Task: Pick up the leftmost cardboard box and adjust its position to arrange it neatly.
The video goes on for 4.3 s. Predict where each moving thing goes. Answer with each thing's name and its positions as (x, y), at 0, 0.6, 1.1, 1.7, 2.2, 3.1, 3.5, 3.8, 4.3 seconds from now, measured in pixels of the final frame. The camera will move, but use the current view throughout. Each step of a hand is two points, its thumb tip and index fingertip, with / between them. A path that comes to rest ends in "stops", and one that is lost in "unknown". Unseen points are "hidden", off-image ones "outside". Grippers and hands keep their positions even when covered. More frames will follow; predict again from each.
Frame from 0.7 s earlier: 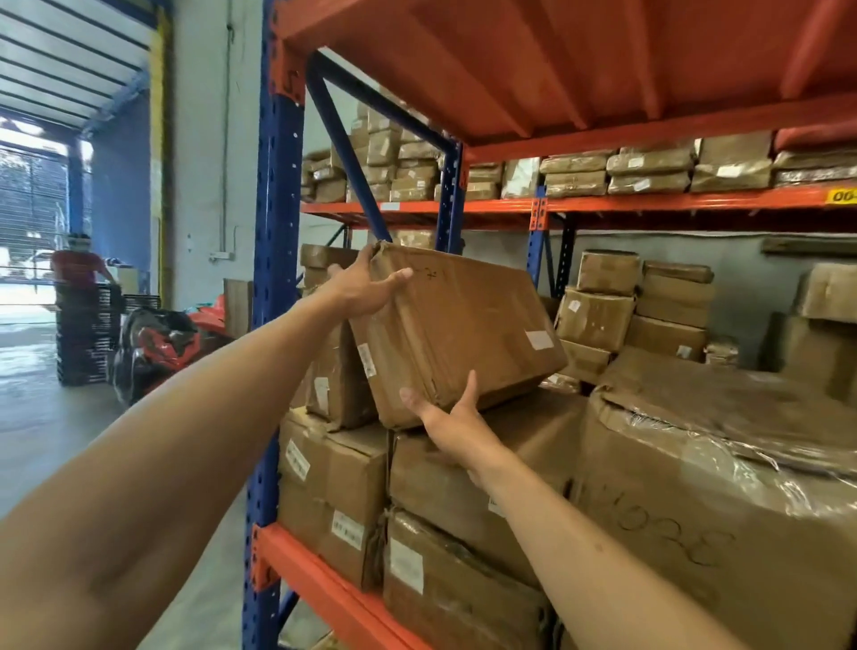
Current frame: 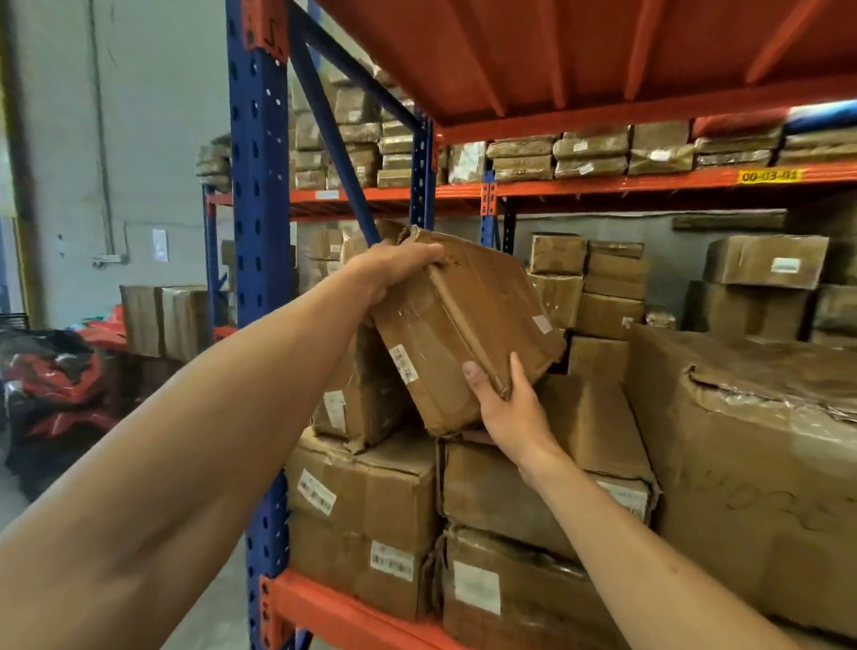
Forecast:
cardboard box with barcode label: (462, 331) (505, 332) (563, 345) (595, 355) (594, 349) (563, 383) (559, 394) (557, 395) (541, 395)
left hand: (448, 256)/(401, 259) (525, 245)/(462, 228) (594, 253)/(520, 236) (577, 240)/(573, 222) (652, 446)/(518, 341) (481, 440)/(528, 333) (499, 428)/(509, 318) (502, 422)/(509, 344) (504, 384)/(506, 347)
right hand: (462, 356)/(511, 347) (512, 375)/(540, 370) (588, 384)/(596, 397) (601, 347)/(668, 272) (486, 260)/(543, 218) (605, 318)/(609, 344) (560, 377)/(566, 348) (578, 399)/(568, 349) (572, 401)/(569, 353)

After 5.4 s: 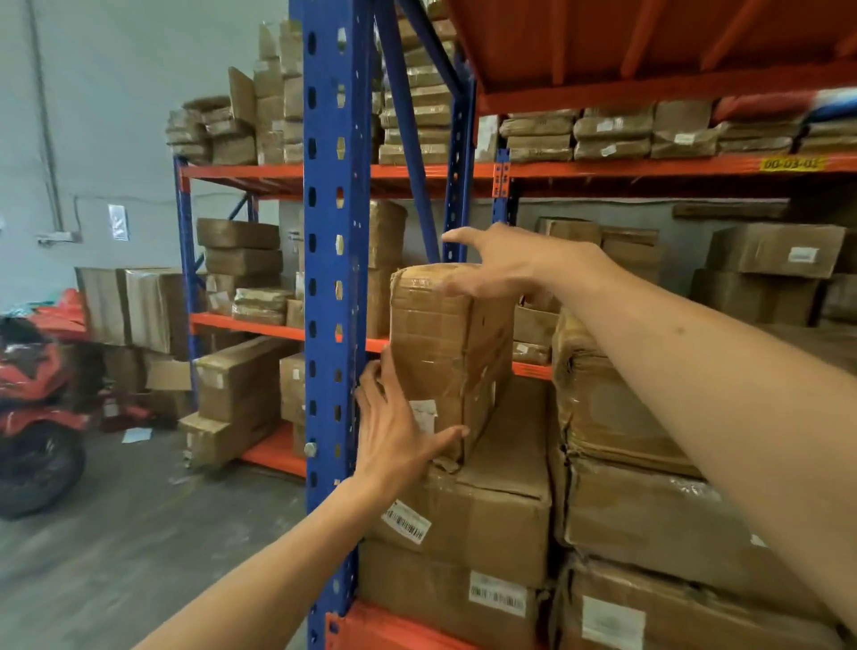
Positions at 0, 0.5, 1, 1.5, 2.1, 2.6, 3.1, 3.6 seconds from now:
taped cardboard box with torn white label: (450, 355) (427, 363) (433, 345) (481, 339) (486, 355) (526, 278) (458, 488) (449, 434)
left hand: (468, 424)/(377, 341) (477, 441)/(380, 365) (489, 438)/(404, 365) (460, 434)/(420, 336) (392, 446)/(376, 322) (354, 311)/(434, 168) (318, 529)/(360, 395) (388, 483)/(386, 373)
right hand: (429, 282)/(442, 229) (382, 289)/(431, 259) (427, 250)/(467, 262) (517, 245)/(540, 271) (543, 258)/(569, 279) (603, 248)/(555, 281) (552, 422)/(551, 419) (542, 403)/(567, 429)

